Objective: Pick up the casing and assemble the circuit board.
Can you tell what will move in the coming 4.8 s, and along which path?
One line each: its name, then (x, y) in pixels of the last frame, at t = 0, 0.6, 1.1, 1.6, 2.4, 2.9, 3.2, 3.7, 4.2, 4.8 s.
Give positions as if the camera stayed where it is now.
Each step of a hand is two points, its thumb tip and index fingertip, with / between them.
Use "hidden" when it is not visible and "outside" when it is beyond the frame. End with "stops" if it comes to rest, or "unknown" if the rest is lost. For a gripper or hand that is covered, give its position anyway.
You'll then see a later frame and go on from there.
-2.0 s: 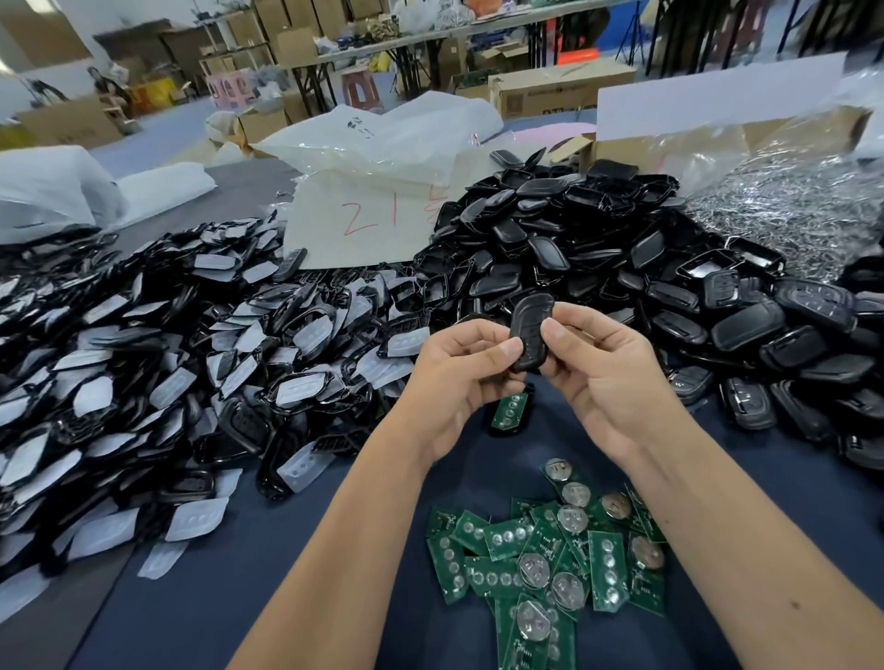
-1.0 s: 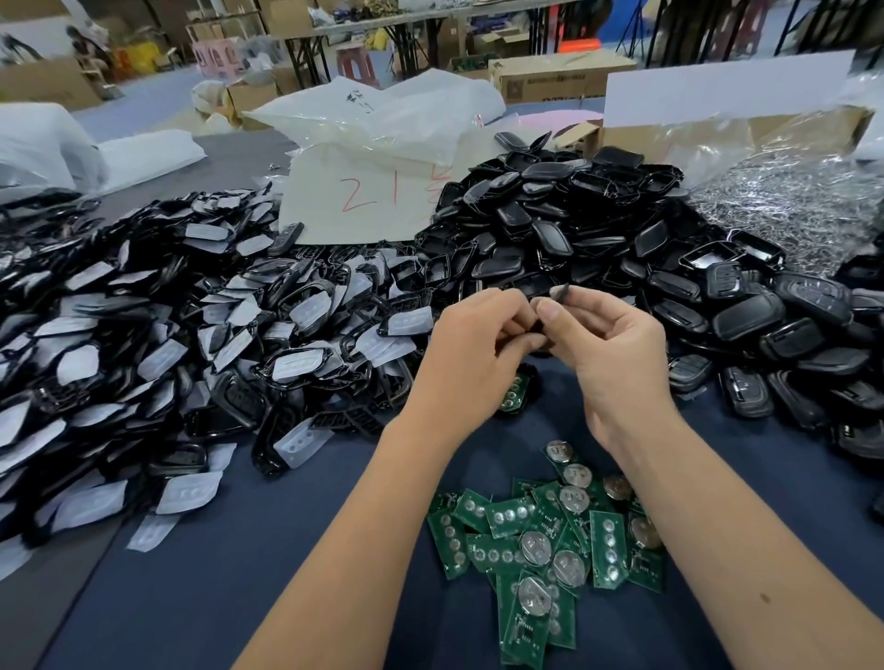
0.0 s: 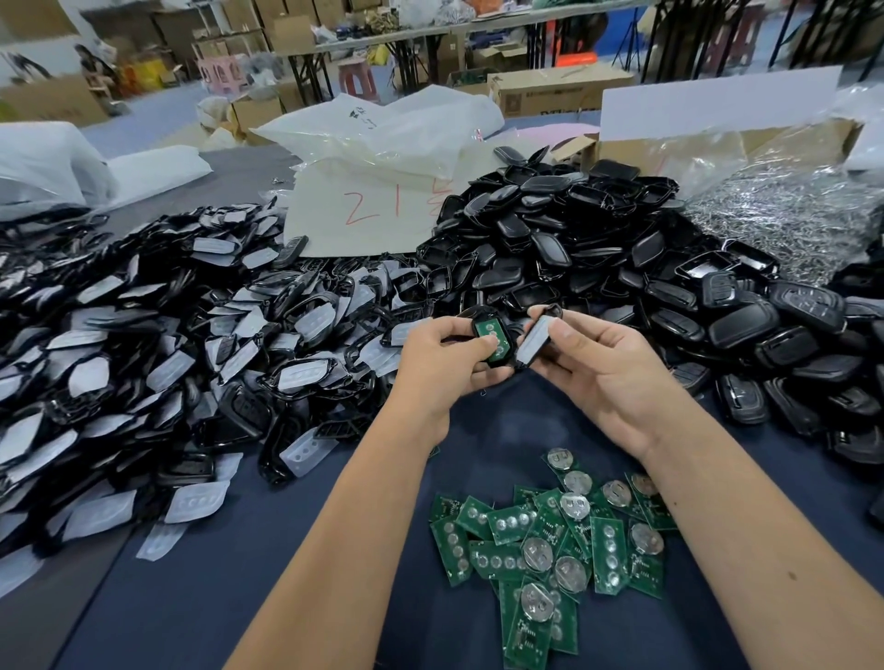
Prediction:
black key fob casing with green board: (492, 338) (502, 335) (505, 334) (528, 340) (534, 339) (535, 353) (539, 356) (544, 349) stops
left hand: (494, 344)/(491, 340) (504, 343)/(514, 329) (505, 342)/(510, 339) (523, 344)/(529, 338) (540, 355)/(540, 342) (520, 366)/(534, 356) (524, 362)/(538, 344) (525, 349)/(530, 341) (524, 357)/(523, 343) (510, 362)/(511, 347)
right hand: (553, 325)/(532, 314) (552, 327)/(536, 318) (555, 327)/(538, 318) (541, 331)/(539, 322) (542, 325)/(544, 321) (548, 330)/(536, 314) (549, 334)/(542, 325) (557, 324)/(549, 319) (558, 330)/(544, 319) (536, 354)/(538, 337)

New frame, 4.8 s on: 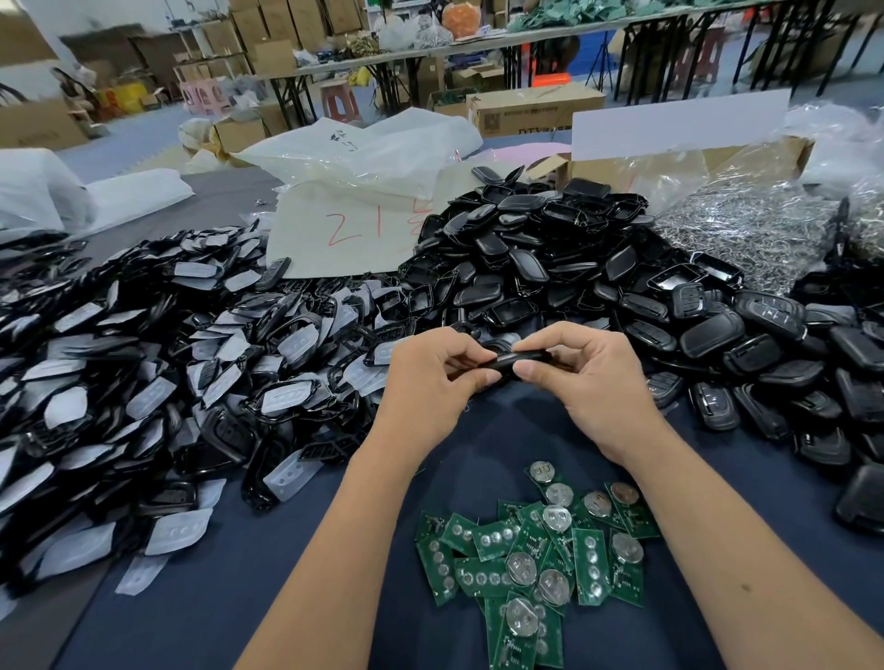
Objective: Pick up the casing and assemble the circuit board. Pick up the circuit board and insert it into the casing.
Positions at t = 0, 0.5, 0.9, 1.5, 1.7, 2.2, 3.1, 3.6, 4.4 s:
black key fob front cover with button pad: (518, 359) (500, 344) (499, 346) (581, 299) (638, 293) (650, 310) stops
black key fob casing with green board: (518, 362) (500, 347) (499, 348) (581, 299) (638, 294) (650, 311) stops
black key fob back casing: hidden hidden hidden hidden hidden (468, 368) (486, 379) (468, 358) (501, 362)
green circuit board with coin battery: (541, 474) (541, 474) (541, 474) (541, 474) (541, 474) (541, 474) (524, 412) (531, 336) (517, 357)
left hand: (492, 377)/(491, 363) (508, 372)/(490, 345) (514, 370)/(498, 354) (499, 342)/(482, 326) (502, 348)/(492, 335) (487, 372)/(479, 352) (502, 388)/(503, 353) (463, 347)/(489, 326) (476, 361)/(491, 353)
right hand: (516, 369)/(516, 352) (521, 341)/(514, 331) (526, 330)/(532, 378) (599, 300)/(592, 334) (636, 308)/(623, 311) (558, 330)/(547, 334) (510, 395)/(534, 401) (535, 343)/(536, 319) (532, 341)/(538, 349)

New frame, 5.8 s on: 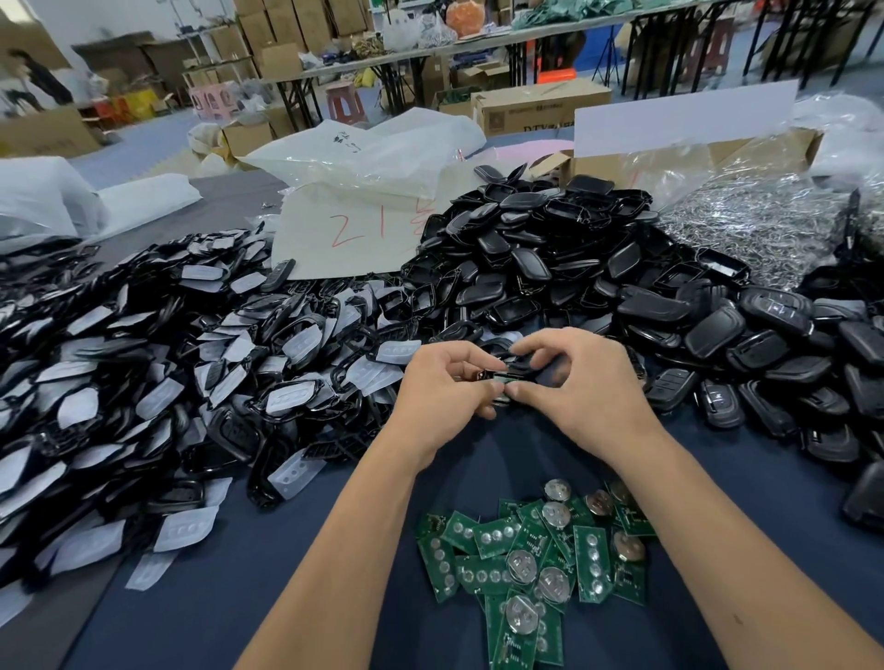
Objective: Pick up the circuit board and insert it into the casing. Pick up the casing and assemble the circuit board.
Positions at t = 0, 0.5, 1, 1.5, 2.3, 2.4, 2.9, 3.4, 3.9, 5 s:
black key fob front cover with button pad: hidden hidden hidden (244, 367) (509, 341) (510, 339) (515, 339) (516, 341) (517, 337) (524, 333)
left hand: (495, 387)/(502, 373) (477, 354)/(481, 339) (273, 337)/(279, 321) (221, 391)/(222, 370) (506, 357)/(497, 352) (497, 352)/(497, 348) (501, 351)/(509, 358) (503, 349)/(509, 358) (508, 346)/(512, 355) (513, 365)/(513, 345)
right hand: (504, 389)/(515, 362) (505, 395)/(515, 376) (386, 358)/(386, 363) (269, 355)/(266, 355) (511, 342)/(501, 342) (512, 341)/(507, 342) (527, 344)/(530, 327) (527, 344)/(527, 321) (537, 338)/(528, 313) (519, 330)/(519, 320)

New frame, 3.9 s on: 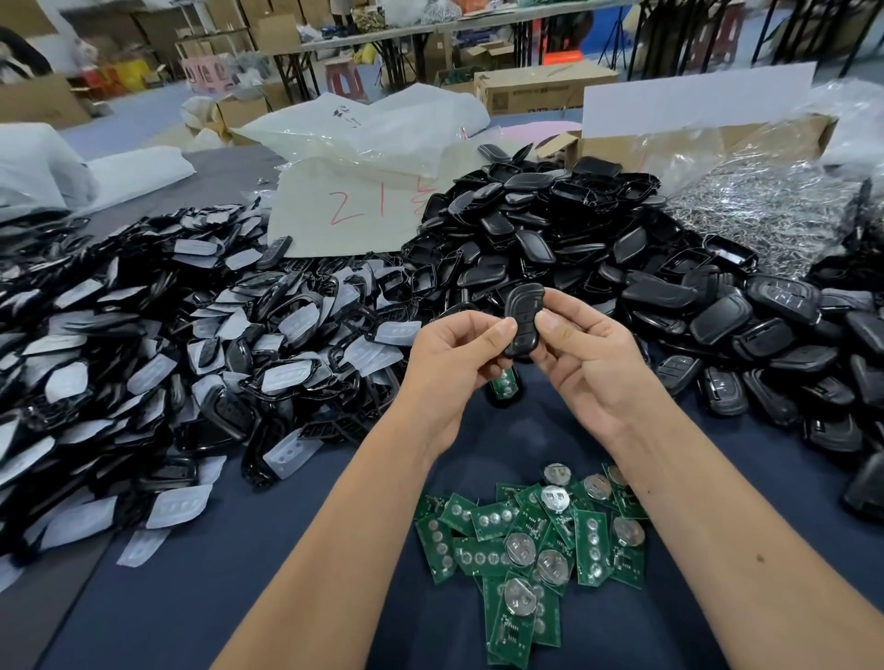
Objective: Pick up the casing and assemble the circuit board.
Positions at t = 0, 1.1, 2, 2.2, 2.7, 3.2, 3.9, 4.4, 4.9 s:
black key fob back casing: (504, 384) (504, 384) (483, 334) (486, 334) (510, 332) (513, 337) (509, 351) (509, 352) (497, 334)
green circuit board with coin battery: (504, 384) (504, 384) (484, 332) (486, 333) hidden hidden hidden hidden hidden
black key fob front cover with button pad: (521, 319) (525, 315) (524, 333) (523, 334) (520, 325) (520, 327) (507, 347) (507, 349) (496, 331)
left hand: (511, 328)/(515, 337) (515, 348)/(516, 327) (486, 340)/(471, 316) (488, 340)/(475, 315) (511, 343)/(516, 333) (514, 349)/(523, 342) (487, 366)/(498, 340) (490, 372)/(487, 356) (505, 355)/(486, 324)
right hand: (541, 321)/(532, 295) (523, 312)/(523, 302) (541, 322)/(522, 314) (538, 323)/(522, 316) (522, 326)/(520, 321) (512, 321)/(529, 320) (506, 356)/(502, 339) (502, 362)/(501, 345) (521, 323)/(512, 333)

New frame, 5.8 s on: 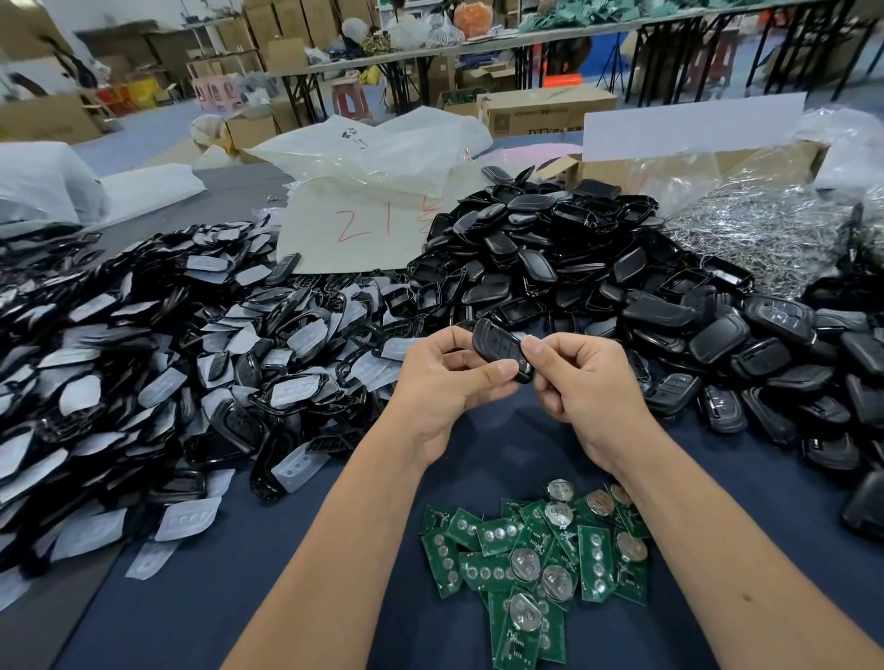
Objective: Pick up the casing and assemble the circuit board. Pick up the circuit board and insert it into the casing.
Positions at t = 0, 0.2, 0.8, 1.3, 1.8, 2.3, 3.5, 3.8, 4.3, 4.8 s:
black key fob back casing: (501, 349) (501, 353) (507, 343) (592, 302) (645, 310) (746, 329) stops
black key fob front cover with button pad: (501, 348) (501, 351) (507, 341) (592, 301) (645, 309) (746, 327) stops
black key fob back casing: hidden hidden hidden hidden hidden (515, 312) (470, 346) (496, 367) stops
green circuit board with coin battery: (466, 529) (466, 529) (466, 529) (466, 529) (466, 529) (466, 529) (522, 353) (504, 359) (502, 372) (503, 371)
left hand: (511, 372)/(496, 351) (510, 372)/(497, 355) (498, 350)/(497, 340) (564, 323)/(571, 311) (632, 305)/(656, 306) (508, 329)/(504, 305) (436, 346)/(455, 332) (473, 368)/(501, 356) (473, 370)/(497, 362) (493, 373)/(495, 359)
right hand: (524, 338)/(535, 376) (524, 340)/(536, 380) (527, 334)/(531, 366) (600, 308)/(588, 327) (676, 304)/(685, 286) (477, 414)/(492, 423) (535, 346)/(518, 338) (513, 355)/(521, 354) (509, 363)/(519, 366) (503, 366)/(518, 370)

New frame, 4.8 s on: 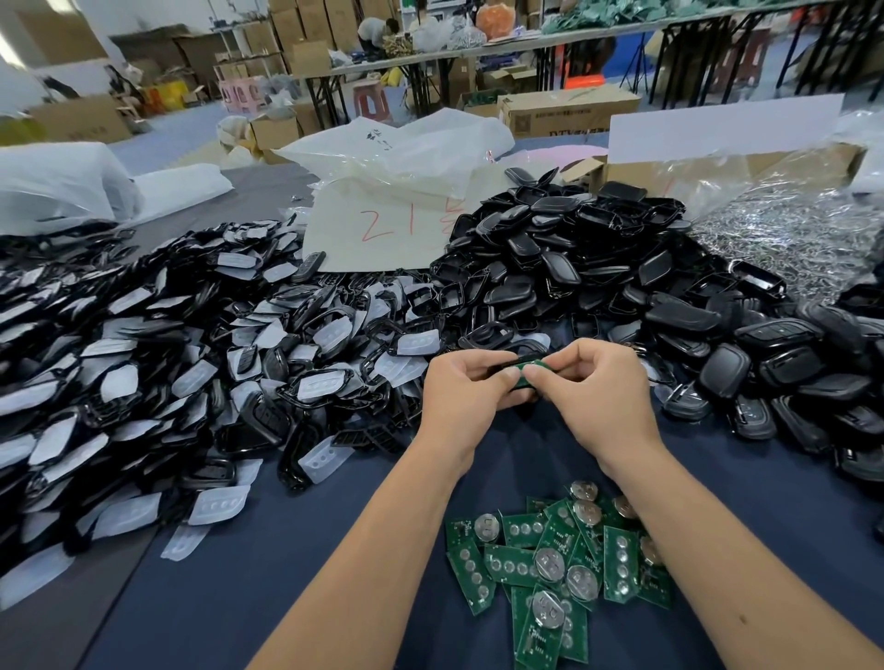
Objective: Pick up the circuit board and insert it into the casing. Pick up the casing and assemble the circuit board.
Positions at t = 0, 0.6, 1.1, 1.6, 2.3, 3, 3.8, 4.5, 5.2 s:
black key fob back casing: (519, 369) (519, 384) (516, 395) stops
green circuit board with coin battery: (525, 372) (520, 388) (516, 397) stops
black key fob front cover with button pad: hidden hidden hidden hidden (223, 311) (564, 333) (558, 359) (569, 356) (565, 354)
left hand: (515, 374)/(518, 359) (509, 374)/(489, 364) (476, 337)/(484, 345) (245, 352)/(246, 350) (219, 315)/(214, 314) (529, 312)/(543, 333) (549, 358)/(561, 350) (549, 355)/(569, 342) (541, 355)/(553, 346)
right hand: (525, 367)/(541, 371) (518, 379)/(536, 387) (507, 384)/(531, 391) (279, 369)/(287, 369) (304, 337)/(295, 344) (572, 340)/(573, 334) (569, 343)/(564, 344) (579, 338)/(568, 335) (581, 341)/(575, 337)

